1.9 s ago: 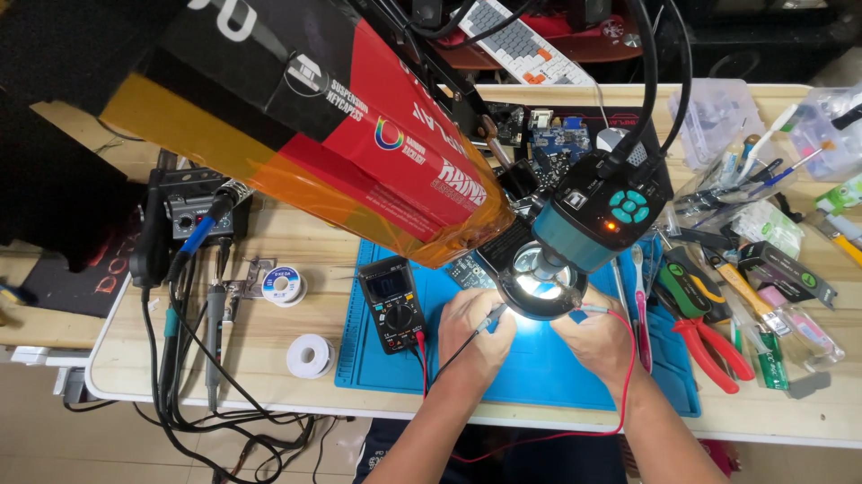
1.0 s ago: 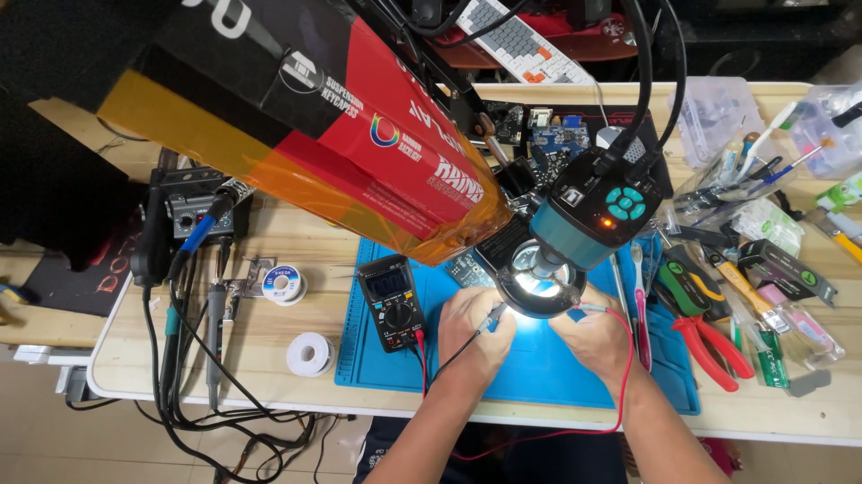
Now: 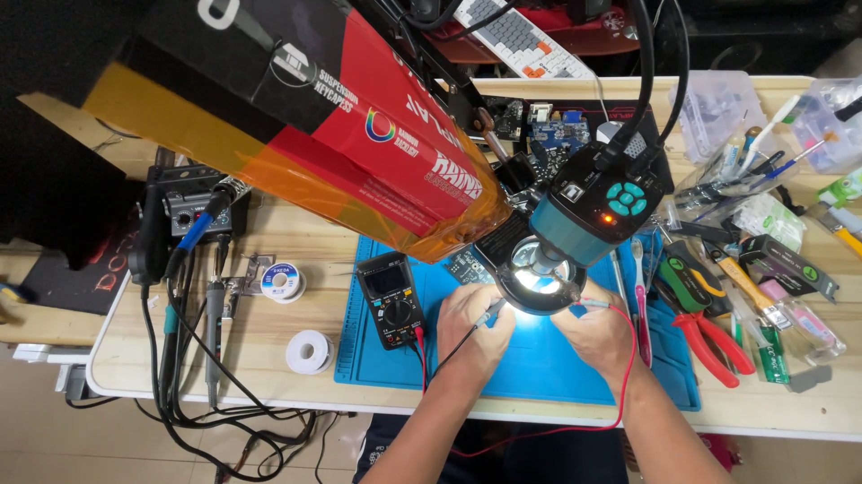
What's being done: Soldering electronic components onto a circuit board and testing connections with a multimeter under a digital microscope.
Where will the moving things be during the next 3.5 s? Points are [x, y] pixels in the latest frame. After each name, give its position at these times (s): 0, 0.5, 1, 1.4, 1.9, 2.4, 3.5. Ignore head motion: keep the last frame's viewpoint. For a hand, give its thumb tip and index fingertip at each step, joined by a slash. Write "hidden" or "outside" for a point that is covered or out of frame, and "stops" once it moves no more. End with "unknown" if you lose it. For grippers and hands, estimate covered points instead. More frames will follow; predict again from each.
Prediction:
right hand: [542, 293]/[542, 289] [542, 293]/[543, 296] [544, 295]/[545, 293] [543, 299]/[541, 290] [541, 296]/[542, 292] [541, 296]/[542, 295] [579, 298]/[589, 314]

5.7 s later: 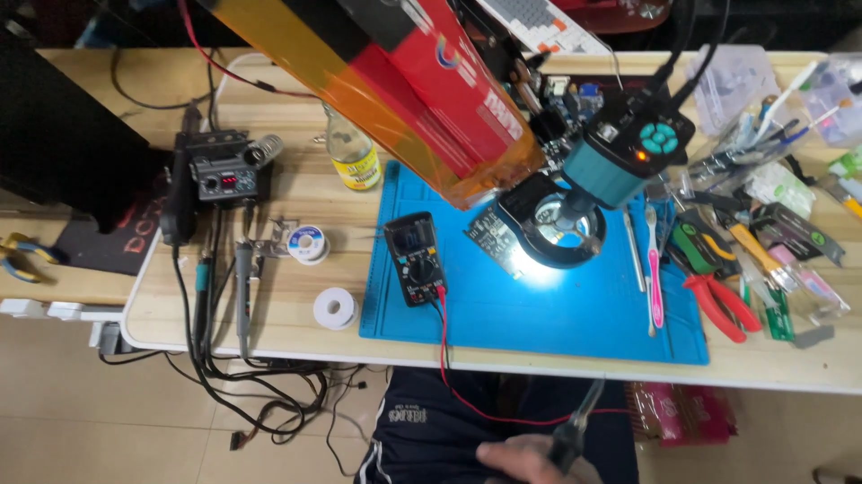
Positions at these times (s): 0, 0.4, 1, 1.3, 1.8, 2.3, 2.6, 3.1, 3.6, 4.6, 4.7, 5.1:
blue-handled soldering iron: [566, 444] [666, 435] [613, 412] [611, 396] [610, 361] [650, 339] [651, 327] [621, 304] [610, 301] stops
right hand: [505, 482]/[490, 442] [625, 462]/[598, 431] [578, 439]/[562, 407] [562, 413]/[571, 403] [570, 374]/[577, 360] [638, 362]/[660, 310] [651, 322]/[649, 295] [611, 280]/[611, 273] [598, 279]/[597, 271] [598, 287]/[595, 277] stops

